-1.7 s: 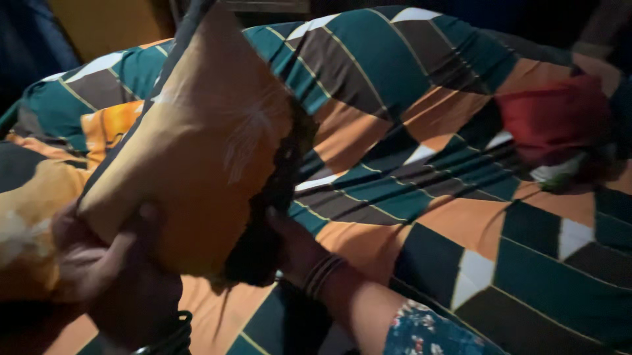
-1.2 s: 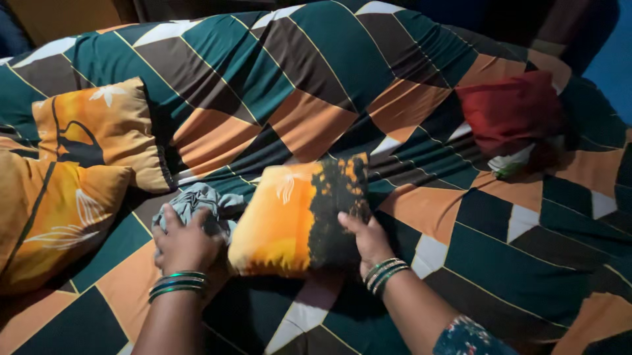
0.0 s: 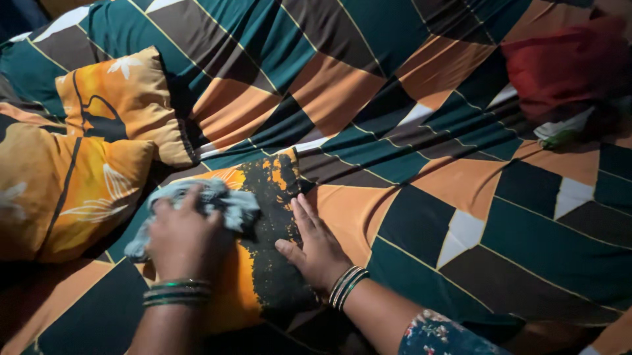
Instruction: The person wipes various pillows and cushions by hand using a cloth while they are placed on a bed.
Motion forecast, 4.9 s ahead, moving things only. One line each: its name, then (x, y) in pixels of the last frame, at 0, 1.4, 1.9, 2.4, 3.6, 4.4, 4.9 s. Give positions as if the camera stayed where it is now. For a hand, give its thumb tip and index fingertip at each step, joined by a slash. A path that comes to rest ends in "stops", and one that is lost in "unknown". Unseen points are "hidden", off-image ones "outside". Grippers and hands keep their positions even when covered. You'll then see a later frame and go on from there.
orange and black cushion with flower and tree print: (239, 245) (242, 239) (232, 242) (241, 229) (232, 249) stops
gray-blue cloth: (202, 207) (203, 190) (281, 219) (151, 235) (197, 240) (222, 204) (126, 220)
left hand: (221, 215)/(197, 189) (217, 205)/(205, 182) (289, 240)/(287, 206) (167, 245)/(144, 223) (209, 274)/(199, 238) (235, 233)/(227, 199) (147, 233)/(136, 215)
right hand: (281, 244)/(297, 199) (287, 245)/(301, 201) (297, 240)/(309, 198) (290, 241)/(298, 199) (239, 237)/(229, 203) (249, 244)/(241, 215) (238, 242)/(232, 209)

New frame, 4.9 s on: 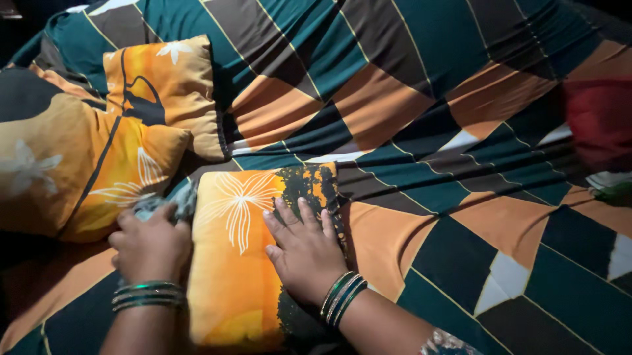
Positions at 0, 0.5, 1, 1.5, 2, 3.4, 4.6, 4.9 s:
orange and black cushion with flower and tree print: (265, 254) (271, 249) (266, 249) (266, 245) (277, 247) (275, 242) (257, 251) (255, 253)
gray-blue cloth: (163, 207) (271, 175) (201, 175) (251, 127) (245, 162) (319, 164) (335, 309) (295, 299)
left hand: (180, 222)/(172, 202) (278, 195)/(288, 167) (206, 179)/(186, 171) (261, 158)/(258, 122) (253, 165)/(248, 160) (328, 167)/(332, 161) (332, 346)/(354, 308) (338, 322)/(347, 303)
right hand: (269, 249)/(268, 213) (297, 217)/(301, 207) (282, 211)/(293, 182) (286, 216)/(307, 179) (292, 216)/(313, 185) (326, 272)/(346, 230) (346, 230)/(336, 209) (307, 243)/(298, 222)

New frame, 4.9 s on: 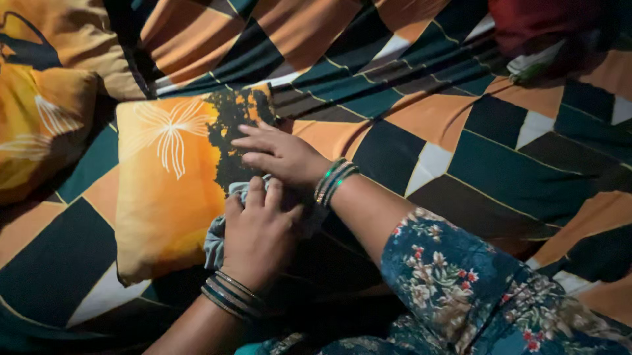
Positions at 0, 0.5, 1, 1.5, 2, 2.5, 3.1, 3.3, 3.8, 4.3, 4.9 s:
orange and black cushion with flower and tree print: (197, 179) (205, 174) (199, 168) (197, 171) (210, 171) (208, 166) (200, 172) (198, 177) (201, 182) (182, 113) (241, 153)
gray-blue cloth: (247, 212) (282, 258) (217, 200) (165, 251) (157, 194) (124, 172) (149, 147) (133, 145) (97, 152) (96, 138) (207, 127)
left hand: (292, 223)/(298, 206) (285, 295)/(309, 271) (224, 234)/(227, 198) (167, 292)/(162, 262) (185, 237)/(159, 187) (144, 186)/(122, 161) (168, 183)/(159, 148) (148, 169)/(141, 140) (116, 170)/(104, 153) (109, 169)/(83, 140) (223, 158)/(213, 121)
right hand: (251, 160)/(237, 142) (241, 184)/(229, 143) (237, 186)/(219, 149) (232, 181)/(219, 148) (206, 195)/(186, 153) (197, 195)/(183, 152) (192, 193)/(198, 160) (185, 198)/(180, 155) (173, 262)/(167, 194) (192, 79)/(172, 47) (301, 138)/(331, 112)

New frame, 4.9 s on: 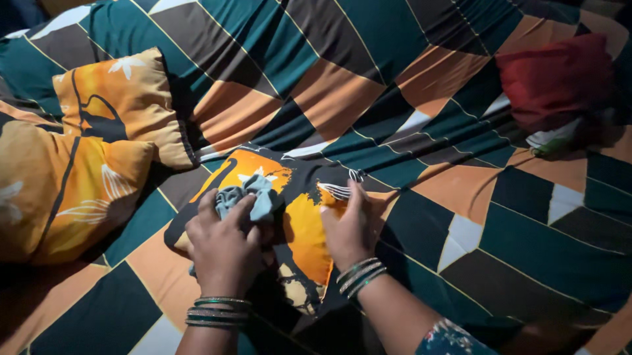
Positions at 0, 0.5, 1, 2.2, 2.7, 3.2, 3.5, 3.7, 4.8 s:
orange and black cushion with flower and tree print: (272, 222) (264, 221) (257, 216) (258, 215) (271, 209) (259, 208) (261, 214) (258, 218) (264, 220)
gray-blue cloth: (245, 202) (171, 205) (283, 222) (276, 224) (171, 201) (262, 239) (332, 318) (328, 285) (170, 173)
left hand: (257, 229)/(251, 196) (187, 228)/(172, 207) (284, 265)/(287, 222) (281, 258)/(286, 228) (180, 222)/(168, 205) (268, 278)/(271, 253) (337, 340)/(349, 334) (314, 304)/(325, 289) (185, 192)/(172, 168)
right hand: (326, 208)/(352, 183) (275, 245)/(289, 199) (283, 249)/(288, 207) (299, 230)/(301, 193) (304, 226)/(305, 191) (302, 234)/(305, 195) (303, 237)/(303, 200) (297, 239)/(299, 200) (312, 225)/(322, 186)

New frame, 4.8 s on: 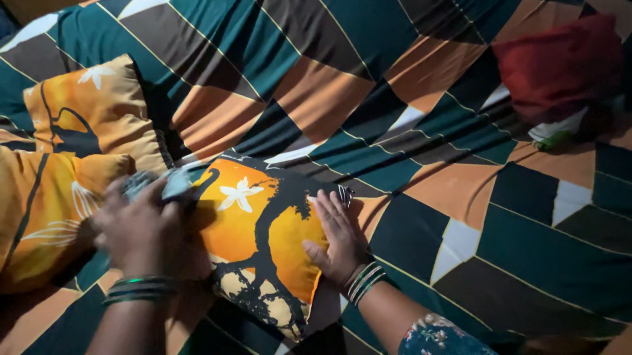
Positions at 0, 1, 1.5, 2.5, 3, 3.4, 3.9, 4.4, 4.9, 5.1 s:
gray-blue cloth: (158, 189) (160, 188) (317, 180) (158, 175) (284, 174) (206, 175) (135, 208) (260, 213) (166, 217) (145, 231)
left hand: (174, 209)/(160, 184) (172, 202)/(162, 185) (318, 192)/(329, 184) (169, 181)/(166, 170) (287, 183)/(292, 170) (215, 189)/(202, 175) (148, 218)/(136, 199) (263, 244)/(260, 213) (174, 242)/(161, 219) (152, 248)/(140, 231)
right hand: (307, 240)/(317, 198) (319, 223)/(336, 189) (311, 235)/(315, 206) (305, 234)/(317, 194) (309, 236)/(320, 197) stops

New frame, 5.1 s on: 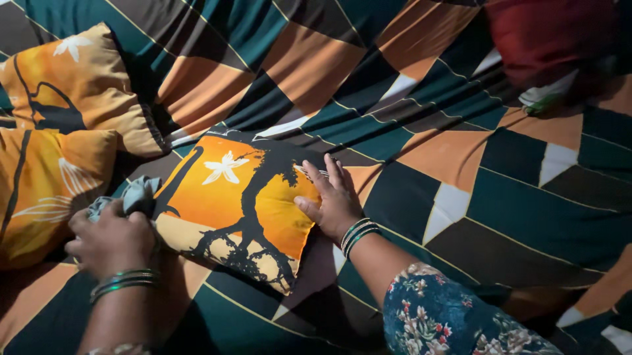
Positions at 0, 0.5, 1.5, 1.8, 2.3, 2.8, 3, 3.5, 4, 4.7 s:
orange and black cushion with flower and tree print: (237, 207) (234, 204) (248, 212) (247, 204) (250, 202) (255, 210) (256, 207) (231, 202) (237, 201) (223, 210)
gray-blue cloth: (126, 202) (312, 152) (149, 176) (258, 111) (242, 121) (178, 157) (165, 170) (298, 159) (317, 193) (266, 327)
left hand: (136, 218)/(122, 203) (306, 167)/(319, 147) (157, 185)/(136, 179) (259, 125)/(265, 112) (257, 139)/(244, 122) (191, 186)/(168, 165) (173, 188)/(155, 173) (322, 166)/(326, 157) (313, 224)/(326, 214) (239, 343)/(270, 313)
right hand: (296, 201)/(305, 161) (304, 202)/(310, 159) (302, 202)/(312, 160) (304, 198)/(315, 155) (310, 197)/(319, 157) (308, 200)/(317, 160) (310, 198)/(323, 156) (343, 203)/(335, 177) (343, 204)/(330, 175) (281, 195)/(277, 163)

